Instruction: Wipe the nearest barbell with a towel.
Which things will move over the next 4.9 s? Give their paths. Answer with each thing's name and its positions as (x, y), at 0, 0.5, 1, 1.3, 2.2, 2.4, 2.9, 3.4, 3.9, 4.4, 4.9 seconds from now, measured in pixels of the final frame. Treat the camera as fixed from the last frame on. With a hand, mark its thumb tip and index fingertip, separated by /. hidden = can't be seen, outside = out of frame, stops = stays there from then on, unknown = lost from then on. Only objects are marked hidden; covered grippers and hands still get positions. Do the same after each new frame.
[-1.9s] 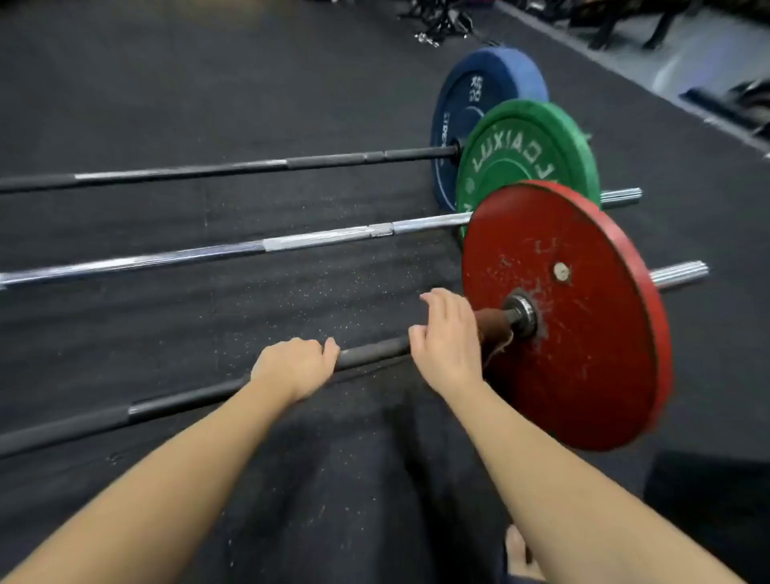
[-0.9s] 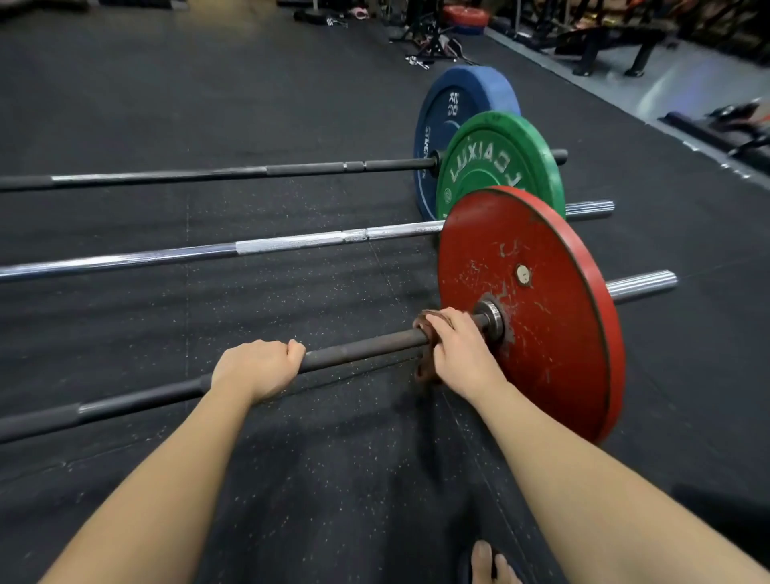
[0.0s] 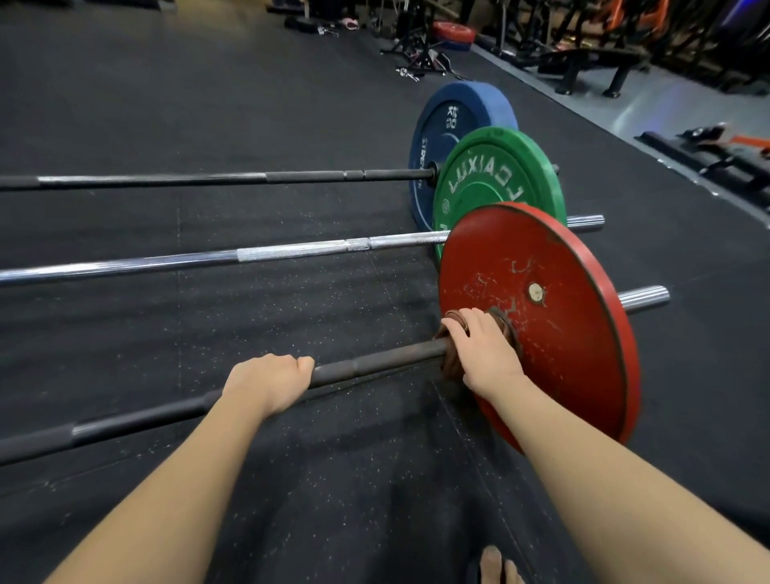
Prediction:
brown towel: (455, 343) (452, 373) (446, 355) (465, 387) (438, 375) (408, 329) (455, 360) (422, 352) (442, 342) (454, 371) (463, 376)
right hand: (470, 366)/(449, 319) (456, 361)/(450, 349) (435, 362)/(446, 343) (448, 367)/(451, 356) (411, 362)/(420, 345) (426, 356)/(425, 332) (446, 356)/(451, 340) (419, 359)/(425, 340) (442, 349)/(449, 328) (438, 356)/(443, 339) (432, 361)/(442, 347)

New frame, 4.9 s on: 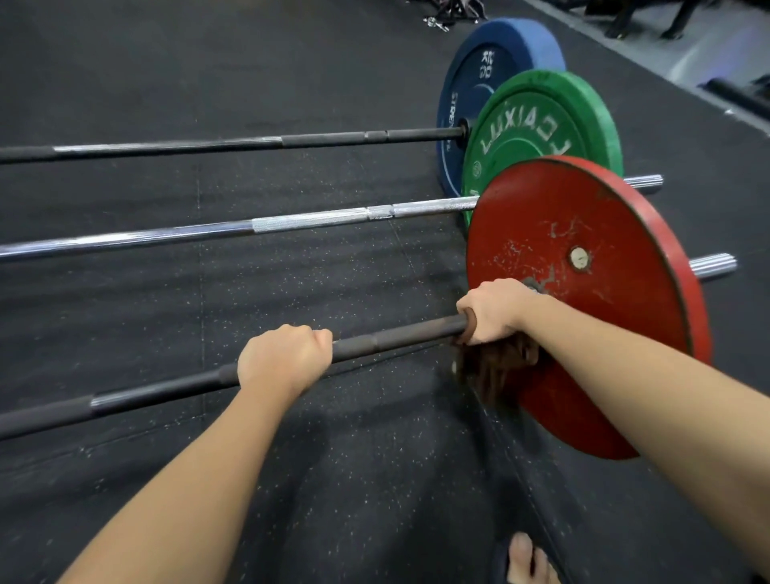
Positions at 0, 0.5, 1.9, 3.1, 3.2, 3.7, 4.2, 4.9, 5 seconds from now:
brown towel: (493, 358) (462, 309) (464, 330) (467, 341) (468, 342) (499, 331) (450, 361) (459, 322) (459, 322)
right hand: (459, 340)/(471, 325) (462, 336)/(473, 283) (468, 337)/(478, 314) (454, 353)/(445, 313) (451, 353)/(462, 331) (440, 348)/(453, 306) (436, 362)/(445, 323) (490, 331)/(482, 310) (479, 331)/(480, 313)

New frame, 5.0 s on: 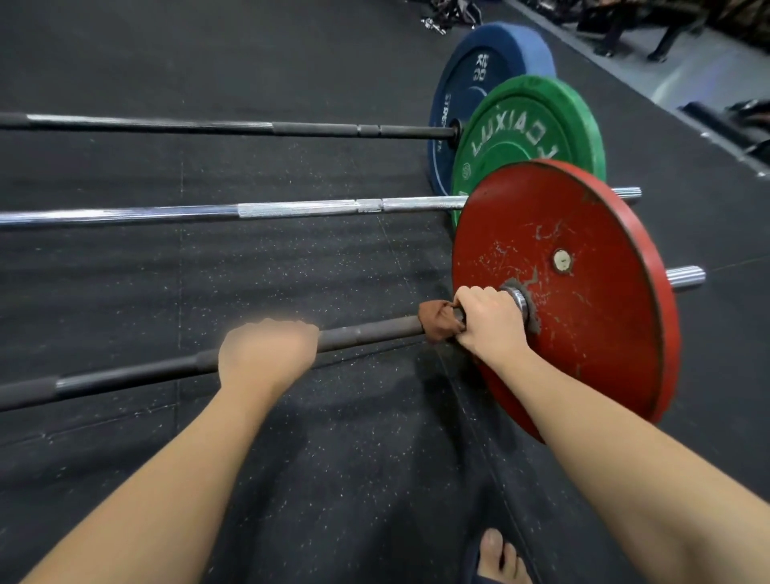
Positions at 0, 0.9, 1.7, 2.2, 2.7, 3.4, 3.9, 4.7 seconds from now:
brown towel: (443, 319) (423, 341) (487, 350) (454, 334) (479, 355) (480, 317) (443, 350) (445, 358)
right hand: (462, 329)/(463, 310) (433, 304)/(413, 292) (483, 358)/(471, 349) (449, 325)/(448, 311) (446, 344)/(454, 330) (414, 330)/(418, 312) (418, 347)/(417, 336) (407, 354)/(402, 352)

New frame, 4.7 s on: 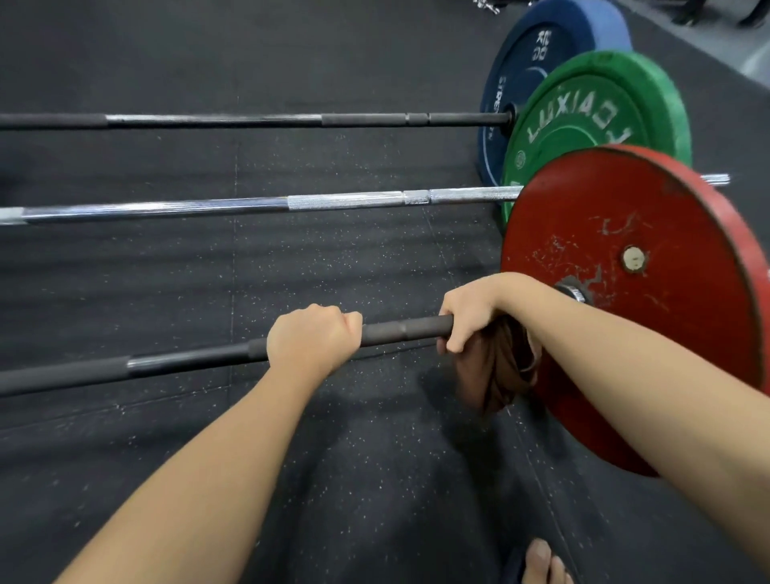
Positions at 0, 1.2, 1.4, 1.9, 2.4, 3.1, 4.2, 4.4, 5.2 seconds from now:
brown towel: (493, 359) (469, 352) (467, 352) (470, 358) (465, 346) (468, 362) (471, 358) (465, 357) (462, 359)
left hand: (325, 326)/(335, 335) (334, 313)/(328, 337) stops
right hand: (453, 352)/(447, 350) (436, 366)/(427, 352) (427, 349)/(409, 320) (423, 342)/(428, 326) (416, 357)/(401, 324) (431, 353)/(442, 328) (425, 355)/(437, 342) (418, 348)/(433, 335) (410, 349)/(427, 338)

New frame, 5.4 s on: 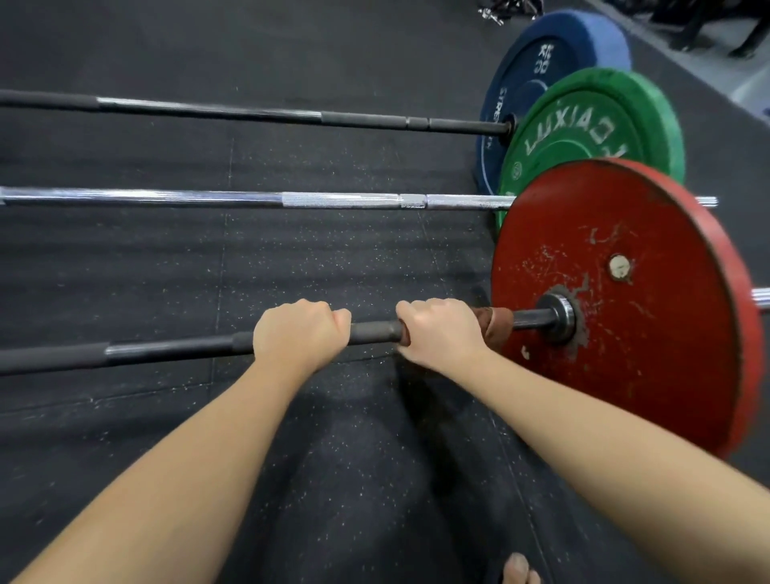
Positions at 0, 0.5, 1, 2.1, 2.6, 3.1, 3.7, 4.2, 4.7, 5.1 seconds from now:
brown towel: (486, 328) (443, 369) (478, 331) (470, 331) (427, 362) (452, 330) (376, 374) (376, 368) (363, 361) (365, 349)
left hand: (317, 321)/(321, 334) (316, 319)/(317, 334) (314, 319)/(320, 330) (319, 316)/(318, 333) (304, 355)/(265, 346) (298, 348)/(265, 343) (292, 350)/(264, 344) (288, 350)/(262, 343) (285, 346)/(261, 345) (252, 334)/(215, 348)
right hand: (400, 341)/(411, 324) (396, 358)/(411, 347) (404, 346)/(408, 329) (365, 371)/(378, 308) (389, 350)/(403, 338) (371, 346)/(379, 327) (337, 365)/(351, 352) (334, 363)/(349, 346) (326, 359)/(336, 342) (299, 363)/(330, 330)

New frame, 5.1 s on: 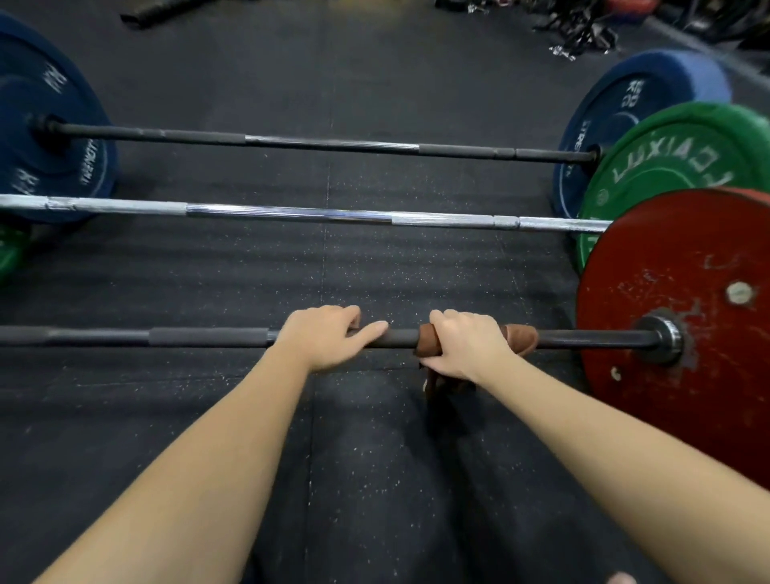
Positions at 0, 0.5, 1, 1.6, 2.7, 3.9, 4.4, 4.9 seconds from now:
brown towel: (472, 349) (458, 366) (489, 341) (449, 363) (467, 338) (416, 351) (419, 353) (402, 374)
left hand: (383, 326)/(347, 337) (367, 317)/(322, 347) (365, 313)/(323, 345) (362, 313)/(322, 345) (360, 309)/(323, 343) (417, 379)/(404, 303) (434, 378)/(427, 299) (439, 363)/(422, 353)
right hand: (413, 357)/(439, 331) (409, 368)/(430, 365) (413, 346)/(428, 332) (405, 361)/(417, 353) (399, 342)/(403, 332) (453, 344)/(445, 329) (450, 359)/(470, 338) (460, 343)/(473, 336)

